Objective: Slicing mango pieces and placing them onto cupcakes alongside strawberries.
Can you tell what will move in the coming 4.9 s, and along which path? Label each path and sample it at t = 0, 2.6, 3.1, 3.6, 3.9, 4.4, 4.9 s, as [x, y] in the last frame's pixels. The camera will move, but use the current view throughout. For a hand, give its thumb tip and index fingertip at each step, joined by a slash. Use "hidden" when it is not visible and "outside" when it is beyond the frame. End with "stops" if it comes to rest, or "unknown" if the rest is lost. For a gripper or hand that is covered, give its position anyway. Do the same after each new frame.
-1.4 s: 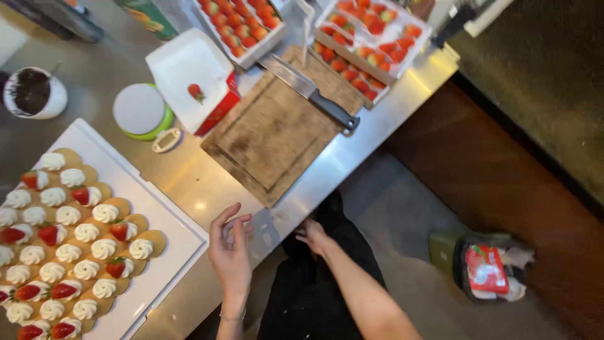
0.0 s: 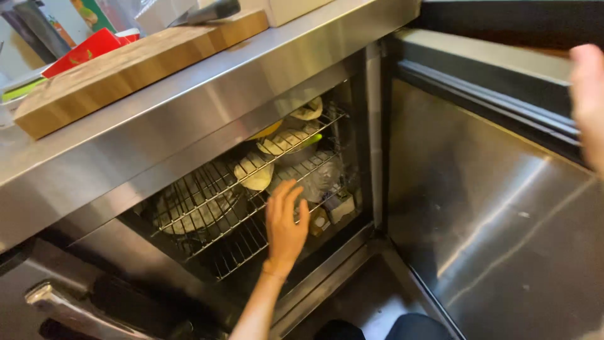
steel fridge door: [491, 198] [478, 137] stops
large wrapped mango half: [264, 130] hidden hidden [405, 174] outside outside outside
small mango piece: hidden hidden hidden [77, 21] [85, 27] [113, 46] outside
left hand: [306, 202]/[301, 188] [222, 148]/[214, 148] unknown

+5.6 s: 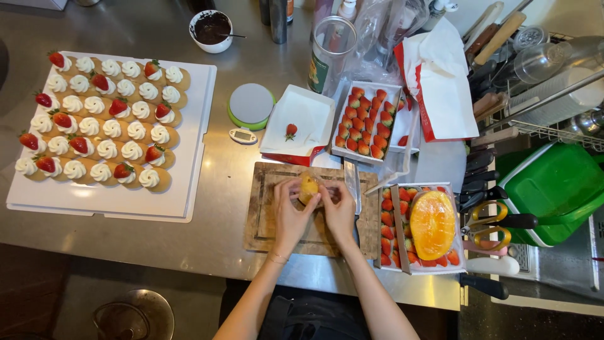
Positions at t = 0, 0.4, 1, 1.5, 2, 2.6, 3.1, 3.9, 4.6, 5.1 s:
small mango piece: [308, 188] [308, 203] [294, 203] [308, 210] [303, 207] [291, 206] [291, 206] [291, 206] [310, 208] [317, 212]
clear plastic wrap: [311, 186] [322, 194] [280, 191] [288, 203] [270, 198] [313, 281] outside hidden hidden hidden
black-handled knife: [353, 194] [353, 194] [353, 194] [353, 194] [353, 194] [353, 194] [353, 194] [353, 194] [331, 229] [334, 236]
left hand: [318, 193]/[299, 178] [301, 205]/[296, 196] [269, 191]/[275, 194] [292, 198]/[290, 197] [263, 176]/[259, 185] [315, 289]/[322, 274] outside [258, 268]/[255, 227] [316, 232]/[306, 192] [323, 230]/[309, 195]
right hand: [323, 187]/[324, 185] [323, 195]/[323, 194] [319, 209]/[323, 200] [315, 205]/[316, 198] [308, 212]/[324, 203] [313, 314]/[323, 296] outside outside [343, 261]/[343, 264] [346, 272]/[358, 276]

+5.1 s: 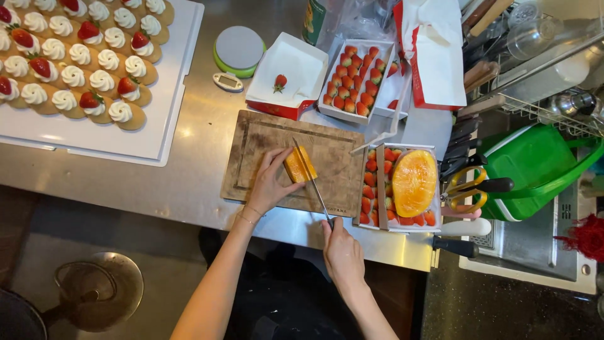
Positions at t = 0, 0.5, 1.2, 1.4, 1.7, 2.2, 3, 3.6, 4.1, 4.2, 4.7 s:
small mango piece: [299, 165] [300, 165] [299, 164] [282, 154] [304, 178] [316, 196] [331, 217] [332, 257] [339, 322] outside outside
black-handled knife: [315, 187] [315, 191] [309, 178] [317, 194] [339, 179] [280, 221] [283, 222] [274, 218] [266, 221] [266, 219] [271, 196]
strip of mango peel: hidden hidden hidden hidden hidden hidden hidden [319, 227] [323, 258] [325, 262] [324, 245]
left hand: [304, 184]/[292, 146] [301, 184]/[292, 147] [307, 182]/[291, 145] [292, 168]/[275, 140] [286, 172]/[298, 151] [301, 169]/[310, 167] [310, 171]/[314, 175] [288, 175]/[308, 197] [271, 186]/[316, 238] [269, 189]/[316, 241] [265, 201]/[324, 211]
right hand: [323, 223]/[335, 230] [324, 228]/[336, 235] [317, 209]/[328, 216] [329, 231]/[337, 238] [339, 236]/[344, 206] [325, 251]/[328, 217] [339, 260]/[337, 225] [339, 263]/[336, 220] [342, 266]/[337, 229] [342, 265]/[335, 227] [338, 250]/[332, 210]

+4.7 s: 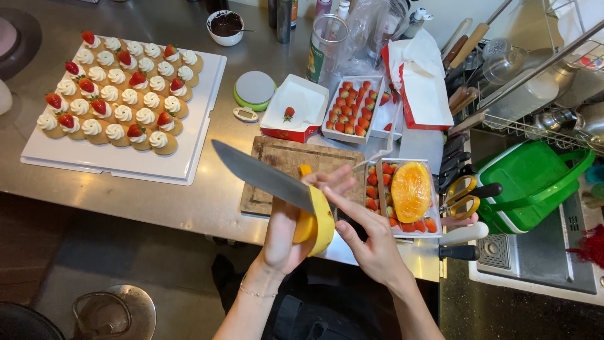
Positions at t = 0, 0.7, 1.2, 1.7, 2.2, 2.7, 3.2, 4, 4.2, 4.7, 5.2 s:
small mango piece: [304, 225] [280, 175] [280, 174] [283, 176] stops
mango wedge: [306, 170] [306, 170] [306, 170] [306, 170] [306, 170] [306, 170] [308, 172] [312, 188] [315, 191] [310, 203] [304, 226]
black-handled knife: [278, 184] [312, 204] [306, 205] [309, 211] [302, 210] [332, 215] [357, 178] [282, 207] [283, 204] [274, 209] [273, 209]
strip of mango peel: [323, 222] [312, 224] [308, 224] [313, 234] [304, 231] [342, 231] [347, 189] stops
strip of mango peel: hidden hidden hidden hidden hidden hidden hidden hidden hidden [315, 212] [317, 232]
left hand: [273, 177]/[320, 186] [292, 189]/[284, 169] [286, 187]/[285, 177] [284, 190]/[282, 180] [283, 191]/[283, 182] [303, 190]/[291, 169] [317, 180]/[300, 163] [293, 164]/[300, 171] [296, 163]/[302, 170] [266, 160]/[299, 184] [244, 174]/[304, 206]
right hand: [335, 224]/[329, 194] [332, 232]/[325, 225] [326, 229]/[319, 225] [330, 238]/[322, 235] [322, 236]/[315, 234] [354, 234]/[340, 233] [365, 210]/[345, 207] [329, 231]/[324, 205] [332, 230]/[326, 201] [329, 236]/[327, 201] [333, 240]/[327, 203]

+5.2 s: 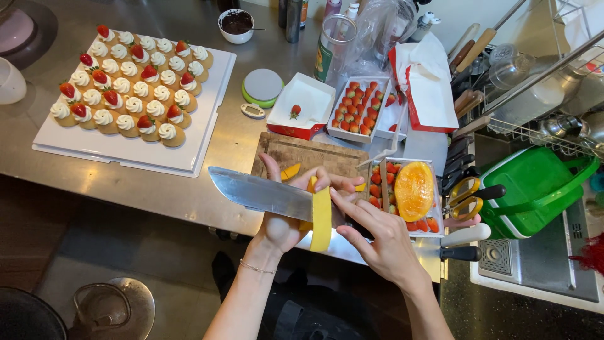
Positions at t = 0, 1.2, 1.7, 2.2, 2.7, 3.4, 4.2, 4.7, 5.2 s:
mango wedge: [311, 208] [318, 187] [316, 184] [316, 186] [317, 185] hidden hidden [309, 182] [309, 182]
black-handled knife: [278, 198] [358, 190] [334, 210] [327, 209] [327, 216] [379, 222] outside outside [337, 202]
strip of mango peel: [360, 187] [360, 187] [360, 187] [360, 187] [360, 187] [355, 183] outside hidden hidden
strip of mango peel: [321, 220] [362, 227] [339, 238] [330, 235] [331, 243] [377, 238] outside hidden hidden
left hand: [252, 161]/[309, 194] [326, 199]/[323, 181] [313, 194]/[315, 183] [314, 196]/[316, 184] [308, 195]/[310, 185] [345, 183]/[334, 174] outside outside [269, 198]/[268, 184]
right hand: [336, 230]/[331, 194] [371, 228]/[365, 218] [356, 243]/[348, 239] [344, 241]/[338, 240] [346, 248]/[338, 246] [386, 253]/[374, 240] outside outside [326, 238]/[342, 221]

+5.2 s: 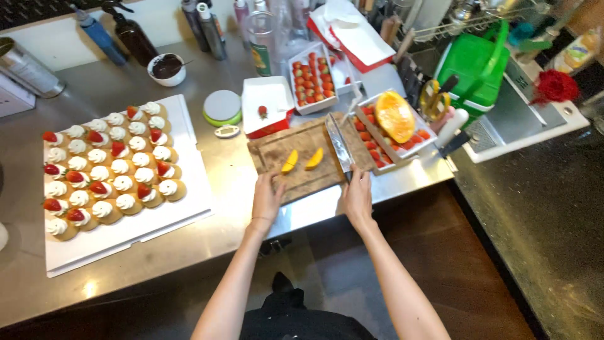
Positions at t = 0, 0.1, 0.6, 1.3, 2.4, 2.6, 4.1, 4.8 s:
black-handled knife: [341, 151] [335, 146] stops
mango cube: hidden hidden [273, 160] [55, 185] outside outside outside outside
left hand: [284, 185]/[276, 175] [290, 178]/[283, 162] [264, 165]/[264, 149] [35, 193]/[57, 175] outside outside outside outside
right hand: [348, 188]/[353, 167] [341, 176]/[347, 158] [265, 164]/[269, 149] [64, 189]/[51, 181] outside outside outside outside

